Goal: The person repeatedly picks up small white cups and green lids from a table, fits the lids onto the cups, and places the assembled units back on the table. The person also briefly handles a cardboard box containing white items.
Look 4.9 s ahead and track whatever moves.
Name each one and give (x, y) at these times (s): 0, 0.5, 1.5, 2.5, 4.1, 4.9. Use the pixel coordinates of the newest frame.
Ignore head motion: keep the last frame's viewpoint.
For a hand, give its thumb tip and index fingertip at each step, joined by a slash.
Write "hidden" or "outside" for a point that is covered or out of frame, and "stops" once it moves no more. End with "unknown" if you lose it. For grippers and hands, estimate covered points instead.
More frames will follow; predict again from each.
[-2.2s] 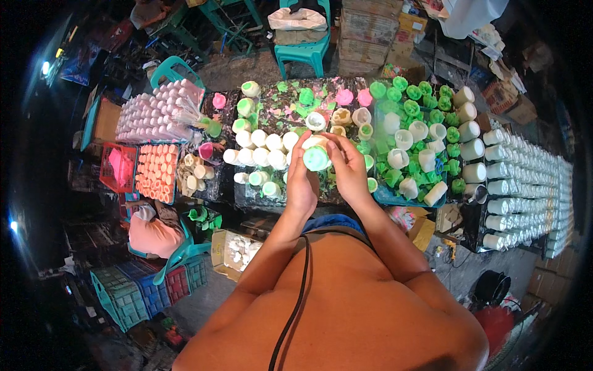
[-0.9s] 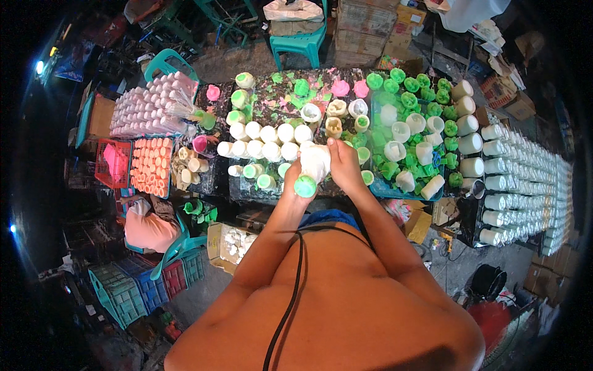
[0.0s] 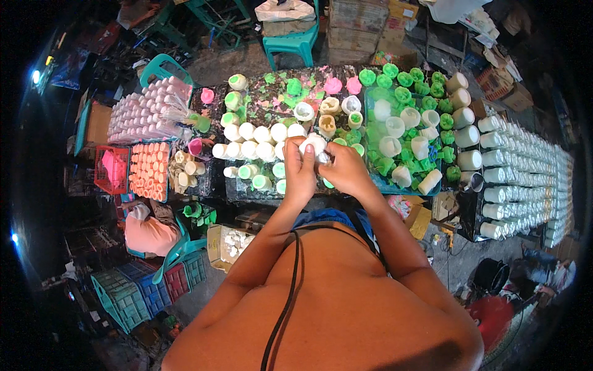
white flexible candle mold: (313, 146) (303, 153) (203, 185) (219, 197) (312, 137) (360, 137)
small pale molded candle: (323, 158) (318, 172) (261, 124) (229, 178) (222, 180) (222, 180)
left hand: (308, 146)/(307, 142) (284, 137)/(300, 140) (192, 188)/(202, 174) (209, 194)/(220, 191) (306, 136)/(300, 130) (351, 139)/(356, 125)
right hand: (318, 164)/(324, 157) (320, 184)/(320, 170) (260, 130)/(263, 114) (232, 182)/(226, 174) (312, 142)/(319, 138) (363, 148)/(373, 143)

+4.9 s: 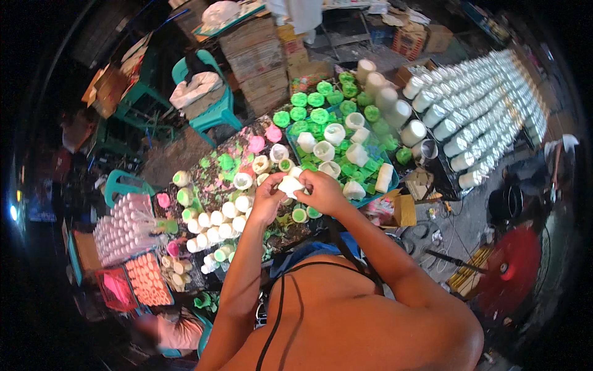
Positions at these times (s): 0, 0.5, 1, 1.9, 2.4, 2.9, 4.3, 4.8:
white flexible candle mold: (291, 185) (321, 166) (384, 172) (374, 177) (374, 177) (374, 177) hidden hidden
left hand: (286, 189)/(285, 175) (321, 171)/(317, 159) (326, 188)/(326, 177) (270, 180)/(284, 169) (225, 232)/(234, 225) (232, 235)/(240, 228) outside (232, 368)/(230, 361)
right hand: (298, 193)/(305, 184) (326, 174)/(331, 165) (382, 182)/(388, 168) (266, 201)/(261, 171) (295, 217)/(297, 211) (301, 218)/(300, 206) (213, 309)/(213, 307) (200, 317)/(196, 316)

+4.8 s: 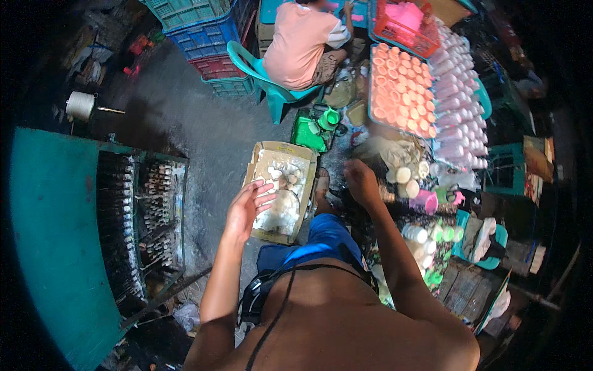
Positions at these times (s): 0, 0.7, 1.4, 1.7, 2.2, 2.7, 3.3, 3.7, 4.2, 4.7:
green wax-coated pitcher: (329, 120) (329, 120) (301, 125) (304, 134) (303, 132) (302, 134) (303, 128) (304, 128) (302, 135) (304, 134)
left hand: (250, 186)/(262, 183) (290, 153)/(284, 146) (289, 157)/(280, 149) (289, 154)/(280, 148) (289, 155)/(281, 150) (290, 154)/(282, 148) (290, 153)/(283, 146) (289, 153)/(283, 146) (289, 154)/(282, 147) (287, 159)/(284, 152)
right hand: (348, 173)/(350, 165) (333, 130)/(336, 127) (301, 131)/(306, 130) (303, 136)/(309, 136) (300, 134)/(307, 135) (301, 131)/(300, 138) (306, 125)/(300, 130) (309, 127)/(304, 130) (304, 137)/(304, 140) (306, 142)/(309, 142)

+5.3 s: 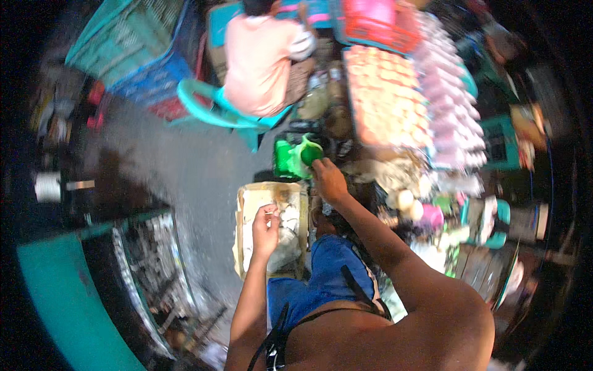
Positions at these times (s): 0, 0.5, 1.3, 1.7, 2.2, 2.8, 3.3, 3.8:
green wax-coated pitcher: (306, 157) (419, 274) (429, 349) (430, 347) (436, 351) (424, 344) (422, 340) (425, 338)
left hand: (275, 213)/(275, 209) (369, 222)/(384, 222) (432, 329)/(428, 339) (431, 327)/(426, 337) (432, 316)/(429, 327) (434, 304)/(431, 310) (428, 301)/(425, 307) (424, 304)/(423, 310)
right hand: (314, 172)/(316, 167) (410, 287)/(416, 285) (435, 362)/(436, 362) (436, 359)/(439, 358) (432, 358)/(434, 359) (424, 344)/(426, 345) (423, 338)/(424, 337) (426, 336)/(427, 336)

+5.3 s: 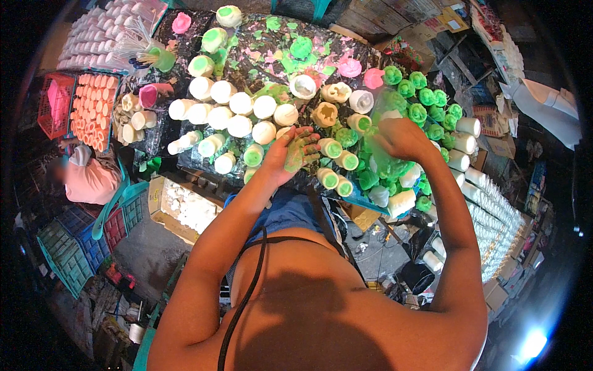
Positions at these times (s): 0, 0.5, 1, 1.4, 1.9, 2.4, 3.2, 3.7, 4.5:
green wax-coated pitcher: (387, 148) (387, 148) (384, 149) (381, 150) (284, 199) (115, 228) (129, 158) (135, 153) (135, 158)
left hand: (292, 127)/(310, 129) (292, 127)/(310, 129) (288, 126)/(307, 127) (260, 125)/(279, 121) (120, 216)/(124, 200) (129, 279)/(121, 266) (150, 250)/(150, 239) (137, 248)/(136, 233) (120, 246)/(116, 232)
right hand: (379, 138)/(387, 135) (380, 139)/(388, 135) (380, 139)/(389, 137) (395, 154)/(400, 150) (314, 187)/(322, 186) (117, 217)/(112, 212) (130, 157)/(131, 152) (137, 151)/(140, 148) (115, 224)/(117, 219)

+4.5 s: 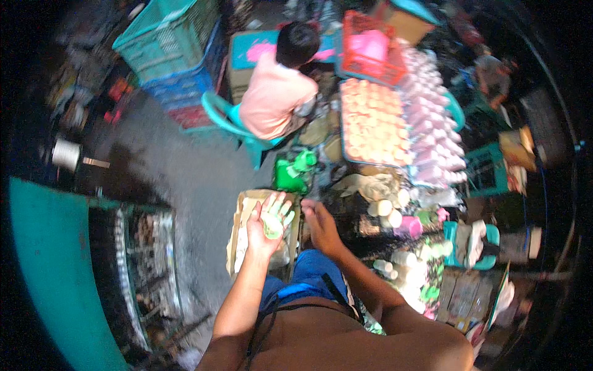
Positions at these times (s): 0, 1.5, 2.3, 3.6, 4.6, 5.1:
left hand: (257, 202)/(274, 194) (403, 334)/(400, 337) (362, 309)/(352, 325) (240, 285)/(235, 308) (389, 320)/(389, 326) (423, 324)/(414, 327)
right hand: (308, 212)/(305, 205) (404, 356)/(407, 346) (398, 352)/(394, 343) (337, 361)/(337, 355) (370, 367)/(368, 369) outside

